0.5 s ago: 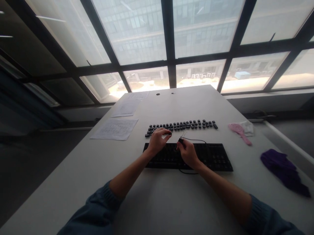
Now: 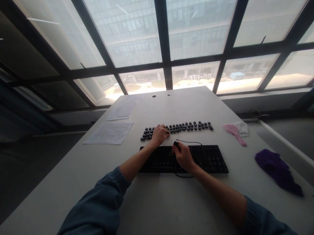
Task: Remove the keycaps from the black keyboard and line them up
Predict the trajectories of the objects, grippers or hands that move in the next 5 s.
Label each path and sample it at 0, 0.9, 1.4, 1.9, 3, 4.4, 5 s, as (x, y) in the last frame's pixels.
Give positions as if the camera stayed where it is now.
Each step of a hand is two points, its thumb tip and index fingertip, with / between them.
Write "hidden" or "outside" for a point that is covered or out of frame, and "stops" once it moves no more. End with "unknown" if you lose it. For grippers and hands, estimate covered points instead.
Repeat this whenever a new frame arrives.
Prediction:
wire keycap puller with black handle: (176, 144) (175, 148) (172, 151) (173, 150) (175, 148) (180, 142) (186, 139)
left hand: (169, 134)/(170, 134) (168, 150)/(172, 146) (168, 153)/(172, 152) (173, 161)/(175, 158) (174, 158)/(174, 157) (173, 134)/(173, 133) (170, 135)/(171, 137)
right hand: (173, 146)/(174, 151) (173, 149)/(175, 154) (171, 155)/(172, 159) (173, 154)/(173, 158) (174, 151)/(175, 155) (178, 145)/(178, 151) (182, 140)/(181, 146)

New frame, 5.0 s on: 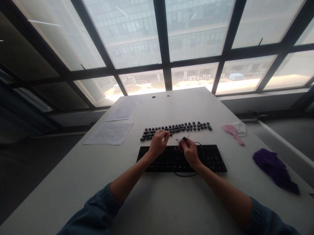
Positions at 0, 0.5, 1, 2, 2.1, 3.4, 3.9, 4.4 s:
wire keycap puller with black handle: (185, 139) (177, 149) (176, 150) (180, 147) (180, 147) (181, 143) (185, 141) (181, 147)
left hand: (169, 135)/(170, 137) (172, 152)/(175, 152) (175, 160)/(176, 159) (177, 157)/(178, 157) (176, 156)/(177, 155) (176, 134)/(176, 133) (176, 133)/(176, 132) (175, 154)/(180, 153)
right hand: (181, 140)/(180, 146) (177, 150)/(178, 155) (176, 155)/(177, 159) (178, 150)/(180, 156) (178, 150)/(179, 154) (179, 146)/(179, 151) (181, 144)/(180, 148) (180, 149)/(180, 152)

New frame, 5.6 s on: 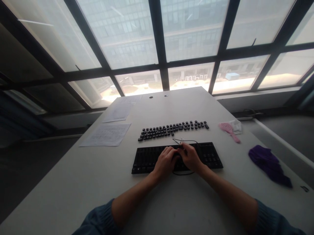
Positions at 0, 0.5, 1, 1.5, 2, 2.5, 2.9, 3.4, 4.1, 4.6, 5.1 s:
wire keycap puller with black handle: (180, 146) (181, 144) (183, 143) (183, 142) (183, 142) (195, 137) (200, 137) stops
wide black keycap: hidden hidden (182, 146) (181, 129) (180, 131) (183, 132) stops
small black keycap: hidden hidden hidden hidden hidden hidden hidden hidden (185, 152) (182, 130) (182, 130)
left hand: (178, 156)/(179, 155) (177, 156)/(179, 153) (176, 149)/(177, 146) (177, 133)/(177, 132) (174, 135)/(173, 132) (175, 136)/(175, 135) (186, 162)/(186, 157) (186, 159)/(187, 157) (185, 152)/(185, 149) (182, 130)/(182, 129) (182, 131)/(181, 129)
right hand: (179, 149)/(178, 151) (180, 147)/(181, 150) (182, 145)/(182, 149) (181, 145)/(181, 148) (181, 145)/(181, 148) (192, 137)/(190, 142) (198, 137)/(196, 142) (194, 138)/(193, 143) stops

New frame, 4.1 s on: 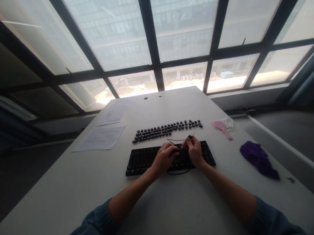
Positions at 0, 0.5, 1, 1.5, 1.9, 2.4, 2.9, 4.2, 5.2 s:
wire keycap puller with black handle: (190, 137) (190, 137) (191, 136) (201, 139) (201, 142) (200, 143) (199, 146) (206, 139) (208, 139)
small black keycap: (179, 151) (176, 129) (176, 130) (183, 127) stops
small black keycap: hidden hidden hidden hidden hidden hidden hidden (202, 146) (192, 128)
left hand: (178, 151)/(179, 149) (176, 130)/(176, 129) (176, 131)/(175, 128) (187, 146)/(190, 145) (198, 156)/(199, 152) (198, 158)/(199, 152) (200, 156)/(199, 155) (200, 153)/(203, 151) (193, 129)/(193, 129)
right hand: (187, 137)/(187, 142) (187, 136)/(187, 141) (187, 136)/(187, 141) (197, 142)/(198, 145) (199, 146)/(200, 149) (199, 147)/(200, 150) (199, 149)/(199, 154) (204, 142)/(204, 146) (205, 140)/(204, 145)

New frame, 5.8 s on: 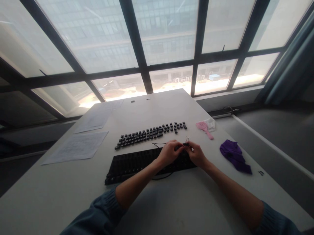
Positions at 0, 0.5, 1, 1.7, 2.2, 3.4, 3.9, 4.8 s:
left hand: (183, 148)/(183, 147) (177, 153)/(182, 151) (177, 153)/(182, 152) (184, 160)/(184, 157) (183, 157)/(185, 158) (185, 155)/(188, 153) stops
right hand: (185, 146)/(185, 150) (185, 147)/(186, 151) (184, 149)/(184, 152) (185, 151)/(185, 155) (186, 151)/(187, 156) (189, 145)/(189, 149) stops

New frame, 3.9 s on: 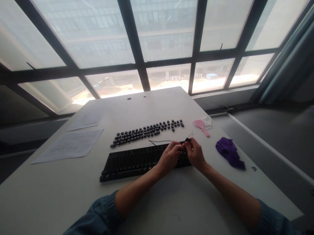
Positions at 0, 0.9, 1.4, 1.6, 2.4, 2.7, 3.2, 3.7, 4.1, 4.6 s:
wire keycap puller with black handle: (188, 140) (188, 139) (188, 139) (189, 139) (188, 139) (191, 137) (192, 136) (194, 135) (196, 135) (188, 143)
small black keycap: (183, 147) (184, 146) (184, 146) (184, 146) (185, 148) (176, 131) stops
left hand: (181, 151)/(184, 150) (182, 151)/(184, 150) (183, 152)/(185, 148) (183, 152)/(184, 150) (183, 151)/(186, 150) (178, 131)/(178, 128) (178, 130)/(179, 128) (177, 129)/(177, 127) (176, 134)/(178, 134) (185, 159)/(185, 152)
right hand: (186, 142)/(186, 146) (185, 142)/(186, 146) (185, 141)/(186, 145) (186, 141)/(186, 145) (186, 142)/(187, 147) (188, 139)/(189, 144) (190, 138)/(190, 143) (192, 137)/(191, 141) (194, 136)/(193, 139) (188, 146)/(187, 149)

